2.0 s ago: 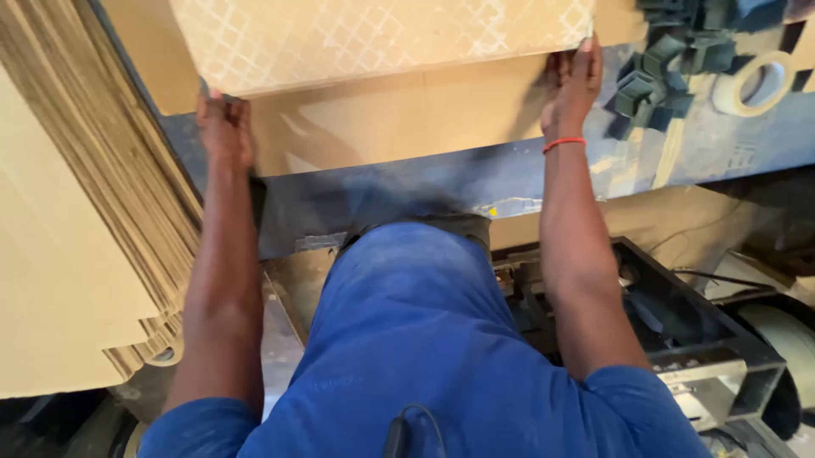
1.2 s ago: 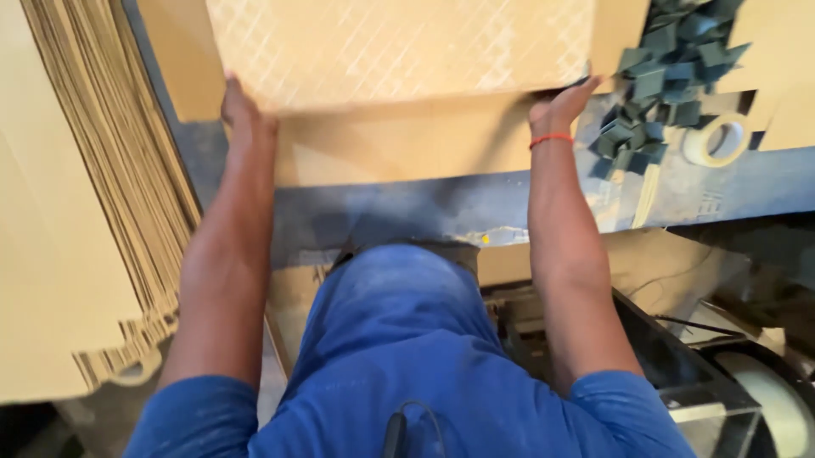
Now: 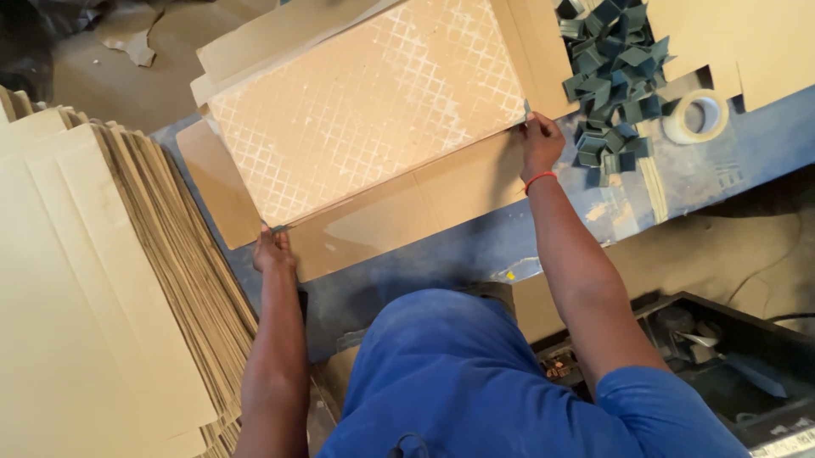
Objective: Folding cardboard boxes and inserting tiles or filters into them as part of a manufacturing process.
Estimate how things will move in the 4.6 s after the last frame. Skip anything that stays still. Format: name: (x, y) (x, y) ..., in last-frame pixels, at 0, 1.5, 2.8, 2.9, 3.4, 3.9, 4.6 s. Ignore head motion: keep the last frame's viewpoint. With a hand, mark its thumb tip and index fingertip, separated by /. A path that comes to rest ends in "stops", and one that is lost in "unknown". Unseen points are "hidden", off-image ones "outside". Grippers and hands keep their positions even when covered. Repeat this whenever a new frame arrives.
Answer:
yellow-brown folding cardboard box: (376, 127) (376, 127) (377, 116) (377, 115) (373, 98) (369, 83) (370, 98)
left hand: (264, 226)/(266, 227) (258, 239)/(258, 243) (313, 207)/(263, 217) (320, 215)/(273, 216) (296, 229)/(274, 229) (247, 156)/(226, 158) (193, 121)/(213, 125)
right hand: (532, 114)/(530, 112) (525, 121)/(556, 118) (521, 140)/(523, 139) (524, 155)/(509, 142) (507, 133)/(510, 112) (490, 129)/(512, 70) (486, 135)/(503, 84)

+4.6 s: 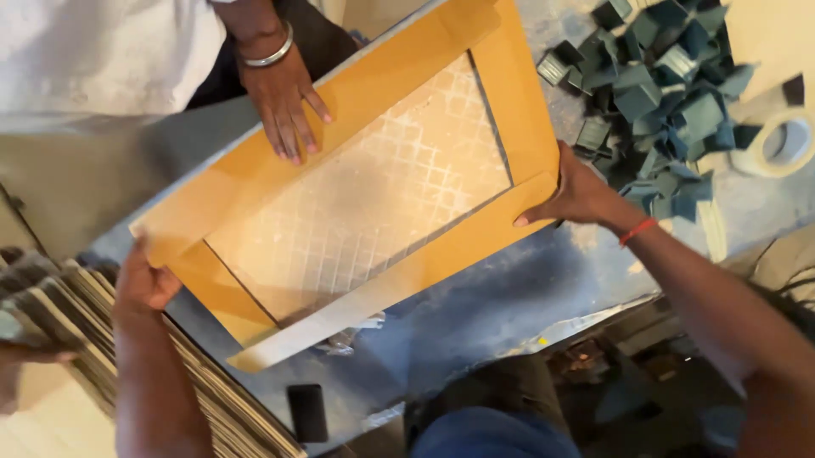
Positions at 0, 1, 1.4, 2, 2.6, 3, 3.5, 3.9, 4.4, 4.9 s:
beige tile stack with lattice pattern: (363, 197) (485, 381) (626, 443) outside outside outside outside outside outside outside
yellow-brown folding cardboard box: (363, 191) (484, 379) (628, 445) outside outside outside outside outside outside outside
left hand: (141, 230)/(168, 220) (297, 324)/(310, 303) (576, 303)/(560, 290) (747, 440)/(781, 428) outside outside outside outside outside outside
right hand: (522, 222)/(537, 140) outside/(642, 434) outside outside outside outside outside outside outside outside

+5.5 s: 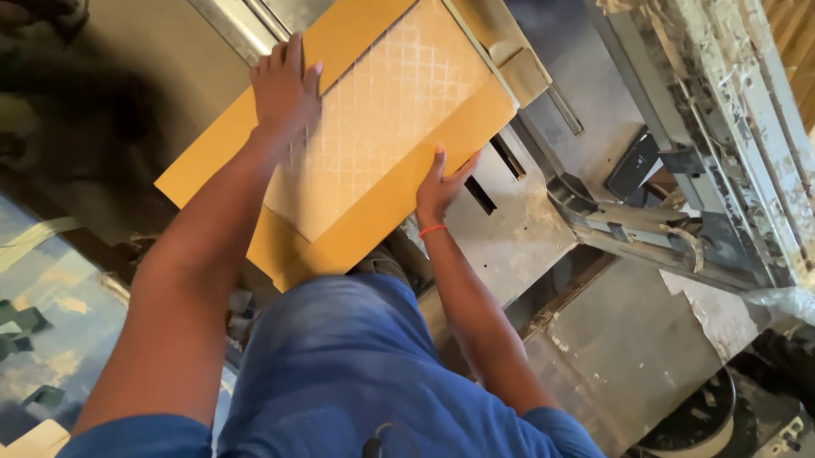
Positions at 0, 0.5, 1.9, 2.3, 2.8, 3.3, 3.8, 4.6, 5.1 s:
yellow-brown folding cardboard box: (369, 127) (352, 144) (193, 324) stops
dark green plastic corner protector: hidden hidden hidden (111, 401) outside outside outside outside hidden
dark green plastic corner protector: hidden hidden hidden outside outside (25, 451) (43, 453) outside hidden
left hand: (316, 70)/(293, 37) (215, 180)/(228, 173) (70, 378)/(59, 371) (121, 419)/(90, 394) outside outside outside outside outside
right hand: (440, 148)/(478, 145) (438, 168)/(480, 167) (28, 306)/outside outside outside (0, 451)/(16, 439) (27, 453)/(27, 445) outside outside

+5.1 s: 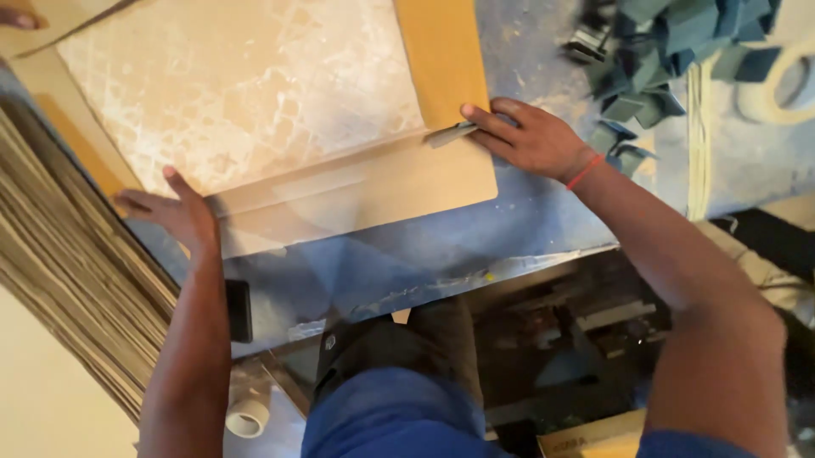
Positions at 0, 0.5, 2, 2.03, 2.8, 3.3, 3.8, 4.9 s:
beige tile stack with white blotches: (248, 83) (265, 64) (370, 281) (371, 282) (533, 404) (566, 428) (572, 411) (590, 439)
yellow-brown folding cardboard box: (267, 108) (249, 77) (420, 373) (417, 380) outside outside outside outside
left hand: (168, 170)/(115, 200) (183, 201)/(152, 187) (179, 217)/(213, 201) (183, 204)/(216, 190) (474, 293)/(485, 235) (619, 292)/(621, 256) (641, 256)/(627, 240) (613, 311)/(600, 296)
right hand: (490, 137)/(472, 134) (464, 119)/(476, 105) (508, 375)/(517, 341) (507, 388)/(519, 352) outside outside outside outside

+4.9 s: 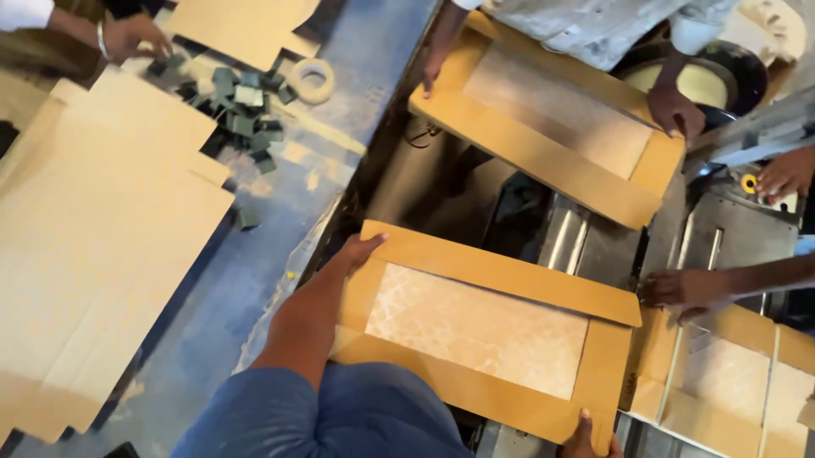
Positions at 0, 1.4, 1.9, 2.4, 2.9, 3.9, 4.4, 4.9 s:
beige tile stack with white blotches: (478, 331) (597, 335) (586, 331) (619, 322) (665, 348) (705, 375) (728, 389) (728, 389)
yellow-brown folding cardboard box: (481, 333) (550, 316) (548, 320) (553, 319) (622, 349) (726, 382) stops
dark green plastic corner protector: (247, 218) hidden hidden hidden hidden (233, 221) (263, 271) (219, 354)
dark green plastic corner protector: hidden hidden hidden hidden hidden (251, 164) (316, 320) (236, 359)
left hand: (386, 235)/(387, 239) (468, 220)/(457, 221) (469, 229)/(465, 226) (467, 222)/(462, 218) (560, 265)/(550, 254) (261, 235)/(222, 224) (273, 284)/(266, 276) (218, 345)/(231, 330)
right hand: (584, 404)/(605, 418) (582, 389)/(599, 428) (573, 386)/(586, 423) (584, 383)/(606, 419) (650, 393)/(668, 426) (254, 170)/(250, 152) (314, 319)/(310, 312) (236, 372)/(237, 346)

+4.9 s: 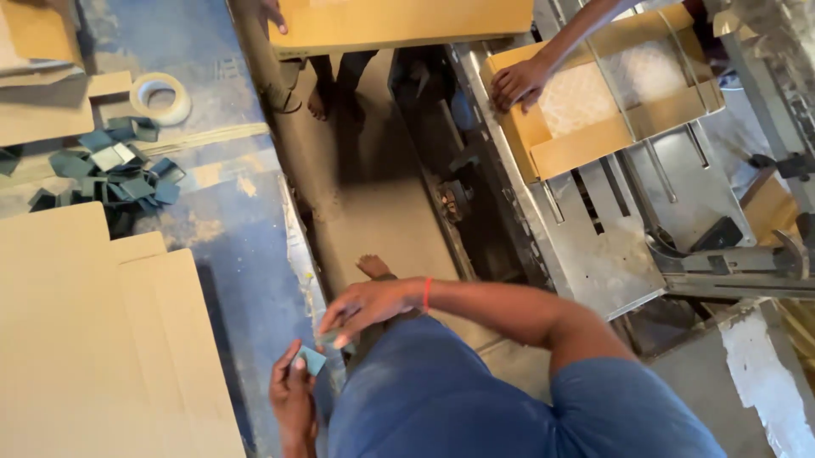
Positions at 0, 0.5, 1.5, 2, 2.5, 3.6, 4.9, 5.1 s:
dark green plastic corner protector: (309, 361) (310, 338) (319, 402) (323, 429) hidden outside outside outside
dark green plastic corner protector: (331, 338) (341, 328) (408, 138) (394, 278) (356, 294) (215, 288) (226, 254) (211, 260)
left hand: (299, 361)/(297, 346) (304, 338)/(297, 319) unknown
right hand: (342, 343)/(321, 333) (354, 338)/(330, 321) (414, 140)/(405, 134) (390, 282)/(393, 278) (359, 305)/(348, 284) (209, 288)/(212, 286) (231, 253)/(227, 249) (209, 260)/(207, 255)

